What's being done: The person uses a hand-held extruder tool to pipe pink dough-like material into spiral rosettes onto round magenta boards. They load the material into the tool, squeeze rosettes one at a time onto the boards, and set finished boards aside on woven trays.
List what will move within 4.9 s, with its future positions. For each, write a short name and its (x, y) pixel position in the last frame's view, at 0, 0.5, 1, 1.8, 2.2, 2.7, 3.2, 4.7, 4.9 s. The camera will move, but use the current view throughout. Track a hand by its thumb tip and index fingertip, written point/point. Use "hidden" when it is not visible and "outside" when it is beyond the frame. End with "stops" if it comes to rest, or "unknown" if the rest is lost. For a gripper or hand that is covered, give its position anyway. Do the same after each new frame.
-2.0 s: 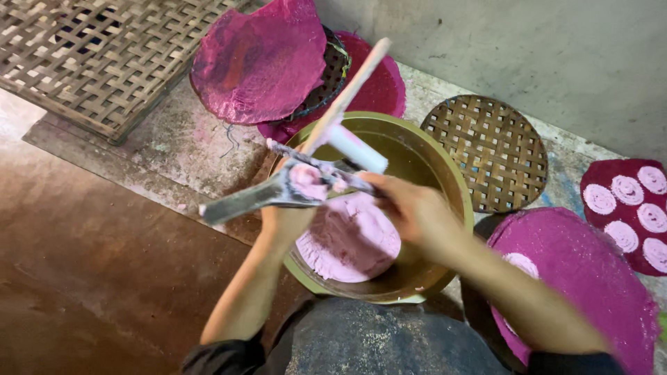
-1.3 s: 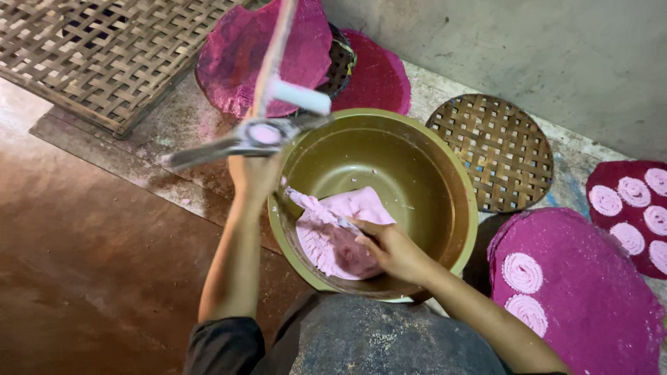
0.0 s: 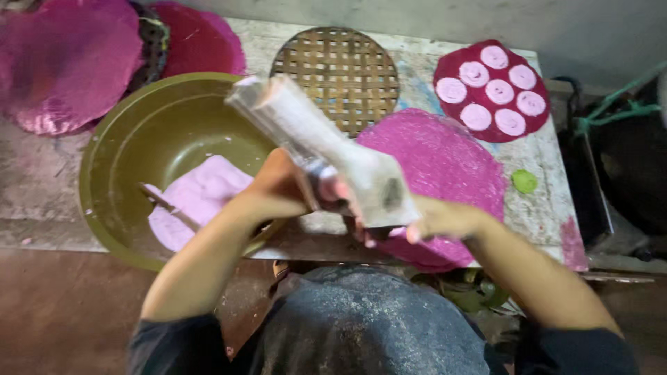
wooden extruder handle with copper barrel: (308, 167) (525, 199) (453, 196) (449, 176) (423, 191) (397, 173) (397, 163) (418, 184) (418, 174)
wooden extruder handle with white plunger: (360, 172) (582, 228) (497, 198) (495, 180) (464, 180) (431, 170) (435, 159) (458, 171) (454, 164)
round magenta mesh board: (438, 182) (425, 190) (429, 188) (431, 143) stops
left hand: (335, 203)/(345, 159) (391, 128)/(395, 128) (381, 215)/(373, 195) (367, 182)/(331, 162) (388, 121)/(410, 105) (365, 113)/(374, 113) (360, 93)/(373, 94) (372, 112)/(417, 95) (384, 118)/(401, 106)
right hand: (412, 233)/(352, 213) (546, 282)/(514, 234) (517, 250)/(474, 224) (523, 212)/(471, 209) (495, 210)/(459, 235) (458, 192)/(449, 226) (463, 185)/(449, 216) (481, 192)/(449, 216) (480, 187)/(454, 214)

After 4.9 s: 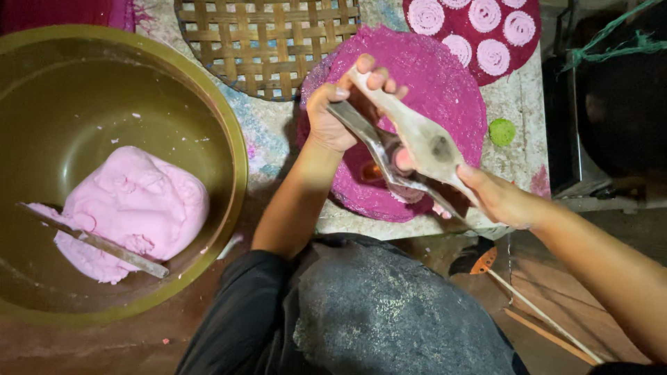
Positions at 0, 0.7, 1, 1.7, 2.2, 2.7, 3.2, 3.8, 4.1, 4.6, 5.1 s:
wooden extruder handle with copper barrel: (386, 156) (376, 154) (370, 136) (362, 160) (355, 148) (388, 129) (375, 118) (352, 113) (380, 118) (447, 163) (502, 166)
wooden extruder handle with white plunger: (429, 144) (419, 143) (419, 127) (405, 147) (399, 137) (429, 123) (414, 111) (396, 109) (421, 120) (486, 173) (544, 183)
left hand: (339, 91)/(360, 71) (319, 73)/(341, 66) (316, 41)/(343, 38) (306, 69)/(329, 65) (295, 51)/(319, 49) (344, 33)/(367, 34) outside/(351, 11) (331, 130)/(325, 102) (320, 165)/(315, 147) (346, 192)/(348, 171) (319, 116)/(307, 89)
right hand: (457, 165)/(427, 192) (456, 166)/(439, 202) (457, 157)/(432, 184) (445, 173)/(431, 212) (437, 164)/(421, 200) (462, 152)/(444, 181) (444, 139)/(426, 166) (429, 138)/(407, 155) (449, 153)/(412, 162) (496, 217)/(443, 181) (543, 227)/(485, 191)

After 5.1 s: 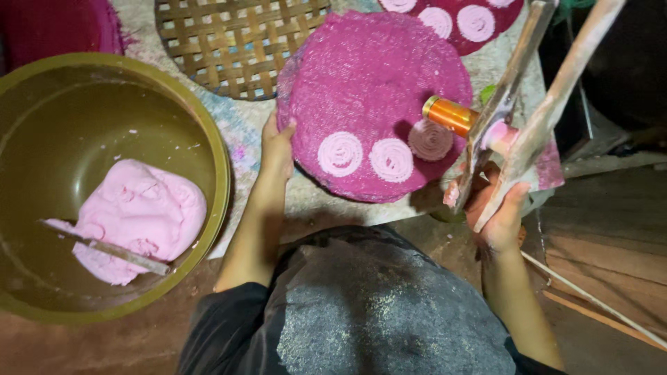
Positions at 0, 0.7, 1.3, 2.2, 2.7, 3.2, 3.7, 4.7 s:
wooden extruder handle with copper barrel: (486, 130) (352, 157) (334, 124) (346, 116) (356, 119) (348, 138) (375, 135) (414, 108)
wooden extruder handle with white plunger: (532, 141) (385, 139) (363, 109) (374, 97) (383, 98) (372, 120) (409, 124) (446, 100)
left hand: (298, 108)/(285, 84) (256, 67)/(314, 48) (245, 49)/(276, 70) (249, 32)/(283, 51) (264, 39)/(293, 54) (261, 58)/(286, 73) (283, 64)/(320, 47) (374, 134)/(377, 120)
right hand: (533, 186)/(474, 160) (424, 155)/(409, 186) (395, 122)/(405, 152) (409, 109)/(413, 136) (415, 107)/(425, 141) (405, 127)/(409, 157) (450, 141)/(444, 171) (480, 129)/(451, 157)

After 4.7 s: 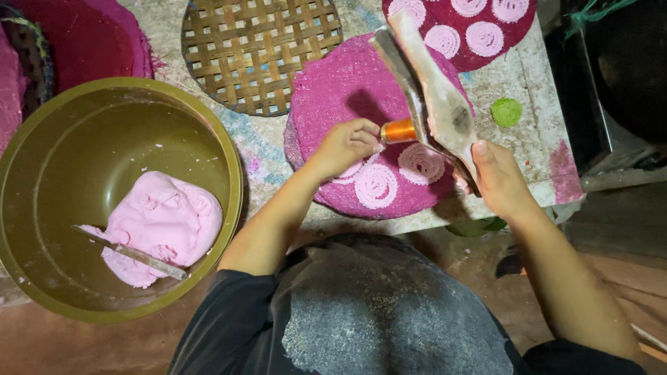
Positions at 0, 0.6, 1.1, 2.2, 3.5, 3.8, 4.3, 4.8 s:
wooden extruder handle with copper barrel: (419, 123) (438, 139) (449, 147) (518, 174) (107, 256) (133, 219) (54, 253) (58, 251)
wooden extruder handle with white plunger: (450, 115) (469, 135) (479, 146) (552, 172) (197, 237) (46, 201) (31, 182) outside
left hand: (382, 148)/(384, 134) (355, 132)/(360, 125) (343, 124)/(342, 119) (352, 149)/(360, 133) (134, 285)/(155, 268) (162, 237)/(167, 214) (83, 240)/(60, 229) (72, 237)/(34, 230)
right hand: (483, 143)/(457, 171) (493, 168)/(454, 184) (500, 182)/(458, 187) (561, 219)/(505, 209) (230, 202)/(223, 197) (123, 238)/(52, 193) (94, 219)/(66, 201) (73, 260)/(14, 267)

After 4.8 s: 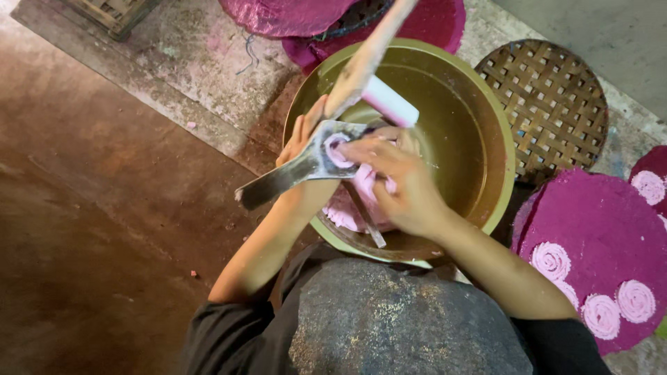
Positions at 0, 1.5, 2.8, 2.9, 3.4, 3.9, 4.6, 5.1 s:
wooden extruder handle with copper barrel: (331, 152) (345, 165) (344, 143) (345, 146) (347, 140) (344, 135) (353, 140) (322, 103)
wooden extruder handle with white plunger: (356, 78) (412, 110) (413, 100) (414, 113) (420, 97) (425, 99) (420, 106) (375, 27)
metal knife: (367, 217) (437, 182) (443, 155) (434, 165) (443, 165) (451, 154) (428, 167) (369, 150)
scoop of pink dough: hidden (386, 166) (373, 142) (375, 149) (380, 142) (375, 138) (379, 149) (351, 132)
left hand: (347, 149)/(341, 125) (362, 167)/(361, 132) (365, 152)/(373, 114) (363, 158)/(376, 120) (375, 154)/(381, 109) (375, 148)/(381, 116) (368, 156)/(385, 115) (345, 98)/(343, 69)
right hand: (380, 184)/(344, 154) (468, 195)/(447, 195) (420, 168)/(419, 154) (408, 178)/(402, 159) (412, 168)/(409, 151) (437, 171)/(429, 147) (404, 172)/(404, 154) (389, 178)/(385, 144)

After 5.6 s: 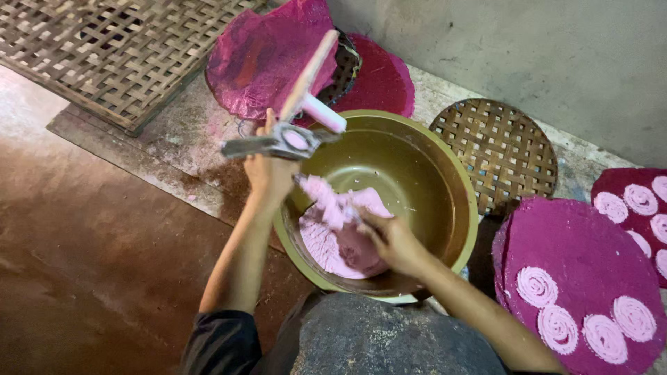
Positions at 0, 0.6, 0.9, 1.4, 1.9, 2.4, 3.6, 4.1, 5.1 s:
wooden extruder handle with copper barrel: (292, 141) (375, 227) (410, 266) (537, 269) outside (628, 286) (629, 279) (625, 276) (658, 296)
wooden extruder handle with white plunger: (302, 94) (505, 207) (517, 343) (615, 295) outside outside outside outside outside
metal knife: (336, 203) (320, 238) stops
left hand: (296, 145)/(268, 116) (395, 255)/(393, 219) (437, 284)/(451, 246) (559, 321)/(576, 262) outside (619, 207)/(633, 209) (602, 190)/(621, 203) (598, 183)/(618, 197) (640, 198)/outside
right hand: (365, 233)/(352, 210) (504, 223)/(480, 169) (511, 333)/(528, 308) outside/(582, 327) outside outside/(653, 359) outside/(663, 360) outside/(663, 364) outside

